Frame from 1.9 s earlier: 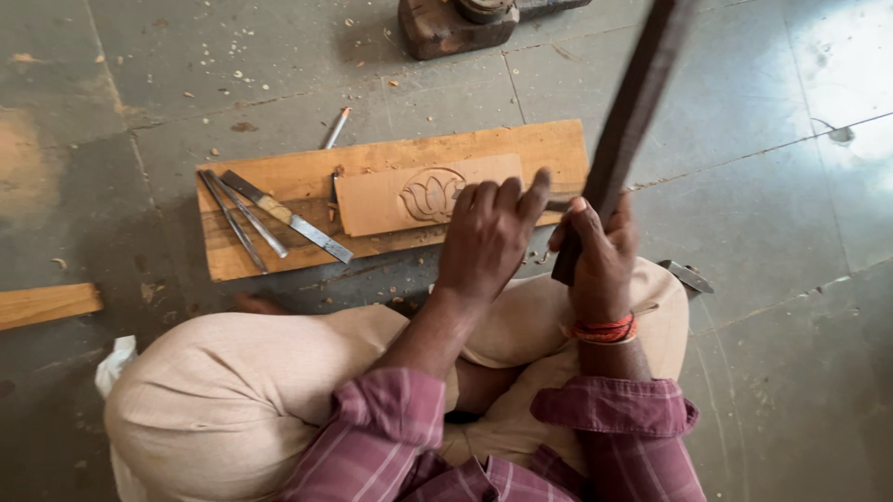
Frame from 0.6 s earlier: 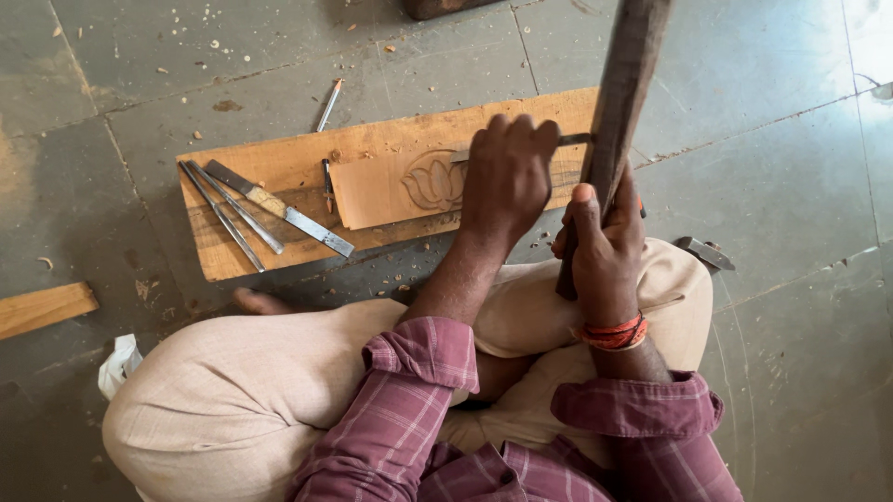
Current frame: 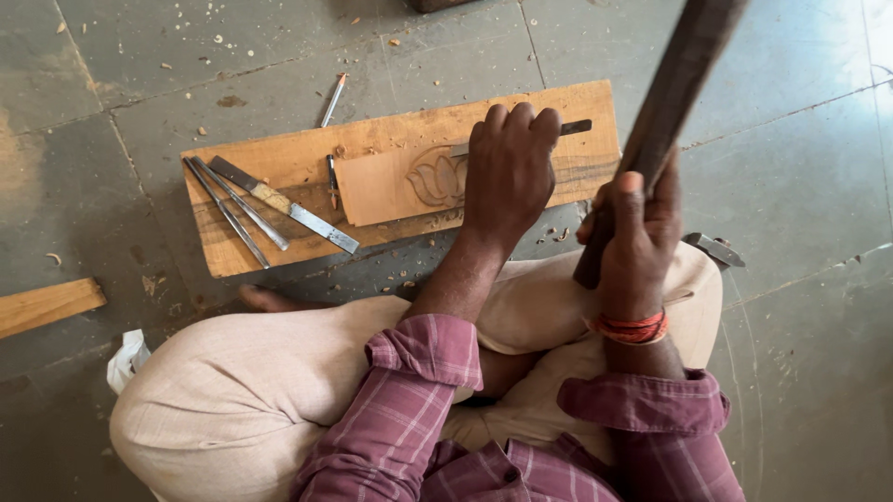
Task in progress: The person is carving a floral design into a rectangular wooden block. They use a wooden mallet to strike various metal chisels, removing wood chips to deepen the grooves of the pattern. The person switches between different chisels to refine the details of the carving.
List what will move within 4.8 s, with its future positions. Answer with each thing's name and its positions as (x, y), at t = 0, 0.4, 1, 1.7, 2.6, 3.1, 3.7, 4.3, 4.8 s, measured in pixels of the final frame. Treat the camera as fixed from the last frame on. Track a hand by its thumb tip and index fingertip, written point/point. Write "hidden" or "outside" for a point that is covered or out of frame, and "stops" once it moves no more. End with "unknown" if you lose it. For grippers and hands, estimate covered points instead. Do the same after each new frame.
dark wooden mallet stick: (660, 119) (610, 128) (605, 136) (592, 127) (619, 132) (637, 128) (635, 131) (611, 134) (623, 107)
flat metal chisel: (520, 138) (517, 128) (511, 130) (509, 127) (495, 120) (501, 117) (500, 112) (504, 102) (514, 139)
left hand: (534, 140)/(543, 139) (529, 126)/(535, 125) (520, 119)/(523, 116) (517, 120)/(521, 117) (517, 103)/(520, 86) (538, 88)/(527, 99) (533, 80)/(521, 96) (524, 77)/(520, 88) (535, 104)/(540, 102)
right hand: (630, 171)/(650, 130) (591, 182)/(632, 128) (605, 175)/(624, 130) (597, 176)/(625, 124) (591, 186)/(638, 114) (605, 173)/(653, 114) (608, 168)/(644, 106) (589, 206)/(628, 132) (617, 160)/(664, 97)

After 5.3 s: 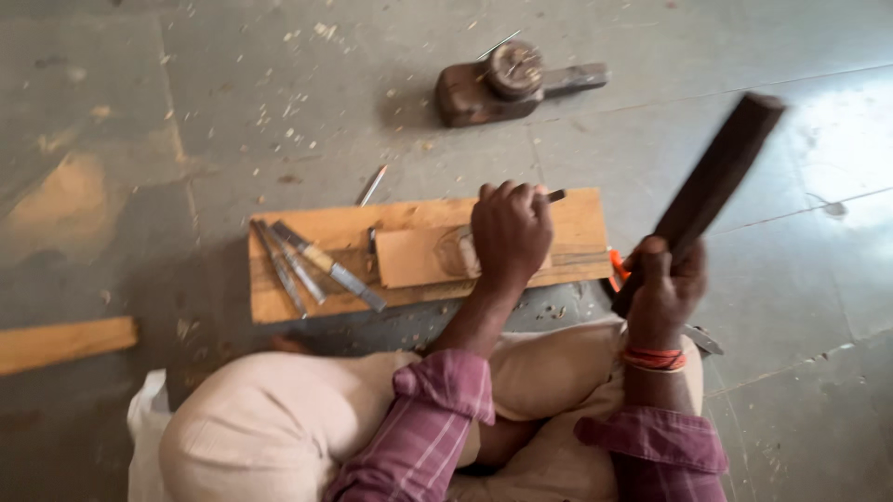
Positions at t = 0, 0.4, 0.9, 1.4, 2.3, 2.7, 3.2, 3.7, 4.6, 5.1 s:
dark wooden mallet stick: (702, 195) (695, 188) (596, 199) (624, 177) (639, 181) (622, 185) (582, 194) (589, 196) (581, 202) (594, 197)
flat metal chisel: (513, 216) (519, 207) (520, 203) (517, 200) (514, 203) (515, 207) (503, 205) (507, 204) (496, 205) (489, 205)
left hand: (536, 185)/(534, 196) (539, 179)/(538, 184) (541, 173)/(538, 191) (540, 172)/(535, 190) (538, 171)/(534, 188) (538, 174)/(532, 196) (526, 172)/(520, 189) (528, 171)/(523, 189) (512, 176)/(512, 186) (503, 176)/(502, 184)
right hand: (649, 239)/(655, 239) (642, 223)/(690, 190) (593, 240)/(633, 180) (595, 229)/(628, 176) (608, 227)/(650, 178) (598, 233)/(634, 179) (590, 241)/(610, 181) (594, 232)/(611, 173) (583, 237)/(596, 179) (584, 233)/(600, 176)

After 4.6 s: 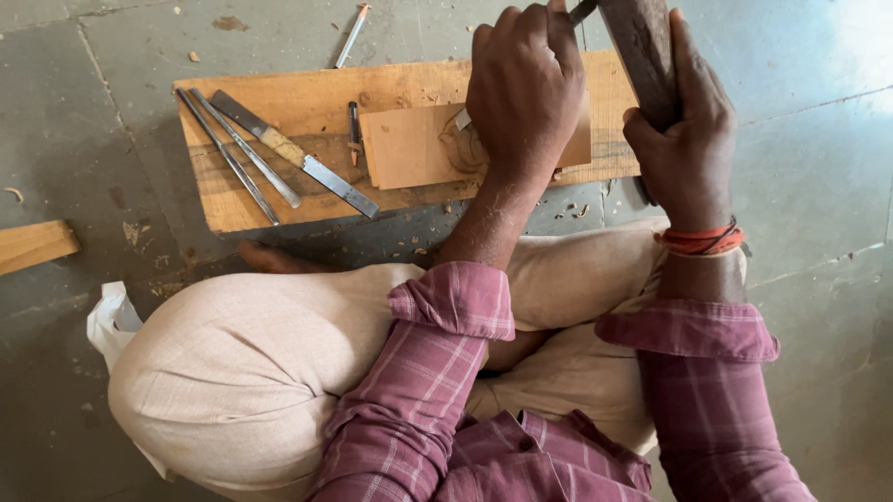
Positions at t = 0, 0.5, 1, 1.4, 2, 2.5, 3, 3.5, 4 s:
dark wooden mallet stick: (647, 63) (668, 55) (644, 64) (740, 90) (761, 131) (677, 162) (471, 364) (528, 268) (504, 293)
flat metal chisel: (527, 61) (518, 60) (486, 57) (315, 82) (389, 120) (448, 144) (489, 152) (500, 155) (513, 149)
left hand: (559, 11)/(554, 30) (545, 12)/(540, 27) (516, 11)/(513, 18) (293, 58)/(299, 44) (413, 107)/(398, 96) (468, 130)/(453, 137) (510, 138)/(495, 153) (528, 134)/(506, 155) (542, 129)/(514, 154)
right hand: (637, 116)/(681, 24) (640, 111)/(688, 20) (625, 121)/(677, 27) (689, 127)/(762, 54) (752, 118)/(763, 108) (621, 209)/(727, 122) (514, 389)/(499, 405) (548, 322)/(552, 297) (548, 328)/(557, 355)

